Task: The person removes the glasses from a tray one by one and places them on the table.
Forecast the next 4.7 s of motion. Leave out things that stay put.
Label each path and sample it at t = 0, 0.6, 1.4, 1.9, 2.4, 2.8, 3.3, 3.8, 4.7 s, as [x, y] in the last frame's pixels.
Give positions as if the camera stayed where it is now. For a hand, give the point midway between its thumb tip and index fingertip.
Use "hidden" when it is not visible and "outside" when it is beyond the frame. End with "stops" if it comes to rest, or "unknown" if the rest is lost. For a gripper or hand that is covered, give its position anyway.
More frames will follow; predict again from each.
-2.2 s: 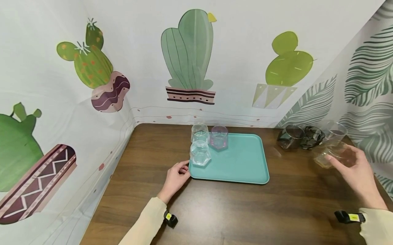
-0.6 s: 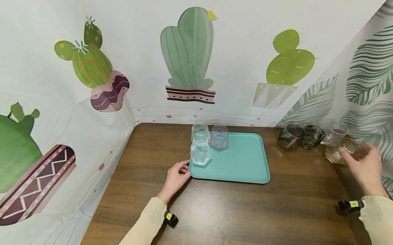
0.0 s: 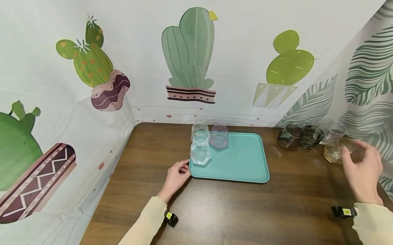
right hand: [355, 145] [324, 143] [283, 145] [270, 146] [260, 148] [251, 148] [235, 150] [221, 152] [203, 150]

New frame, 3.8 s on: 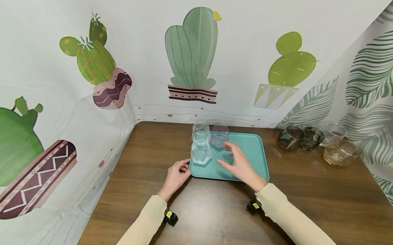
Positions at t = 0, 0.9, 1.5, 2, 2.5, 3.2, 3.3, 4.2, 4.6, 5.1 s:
clear faceted glass: [201, 152] [202, 152] [204, 153] [214, 158] [230, 161] [266, 158] [272, 157] [316, 154] [318, 154] [319, 155]
right hand: [221, 152] [204, 149] [205, 151] [214, 156] [232, 159] [270, 157] [276, 157] [321, 155] [324, 155] [325, 156]

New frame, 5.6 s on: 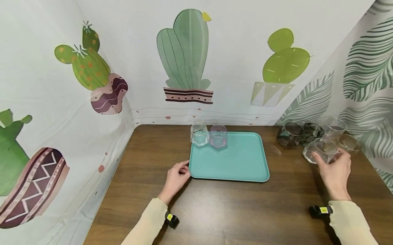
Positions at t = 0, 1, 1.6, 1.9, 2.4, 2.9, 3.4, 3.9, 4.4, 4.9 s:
right hand: [329, 152] [328, 150] [330, 151] [320, 149] [289, 143] [261, 140] [244, 137] [230, 136] [222, 133] [222, 134]

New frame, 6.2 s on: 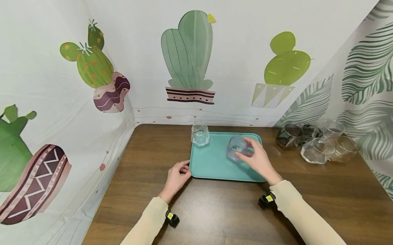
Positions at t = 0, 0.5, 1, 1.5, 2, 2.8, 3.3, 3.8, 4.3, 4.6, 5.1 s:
pink glass: [237, 149] [247, 153] [270, 151] [287, 151] [292, 151] stops
right hand: [240, 146] [251, 150] [276, 149] [295, 151] [299, 152] [299, 150] [300, 151] [302, 151] [303, 149] [292, 145] [265, 138]

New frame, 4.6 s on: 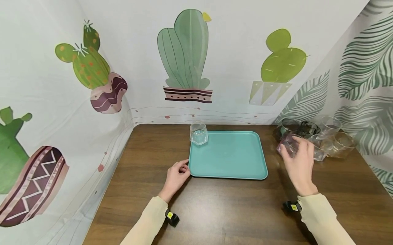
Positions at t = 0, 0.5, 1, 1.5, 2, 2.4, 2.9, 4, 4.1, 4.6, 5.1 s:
clear gold-rimmed glass: [198, 133] [198, 133] [198, 133] [198, 133] [198, 133] [199, 133] [202, 135] [229, 144] [232, 146] [252, 152] [277, 160]
right hand: [289, 143] [263, 136] [239, 133] [219, 133] [204, 130] [200, 131] [203, 132] [230, 142] [233, 144] [253, 150] [279, 159]

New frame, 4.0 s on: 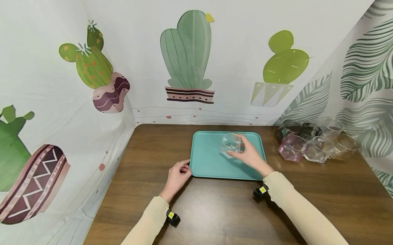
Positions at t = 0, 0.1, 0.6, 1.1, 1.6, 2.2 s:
clear gold-rimmed glass: [231, 145] [233, 146] [253, 153] [278, 161] [300, 167] [305, 169]
right hand: [232, 143] [235, 145] [255, 151] [281, 160] [304, 167] [307, 169]

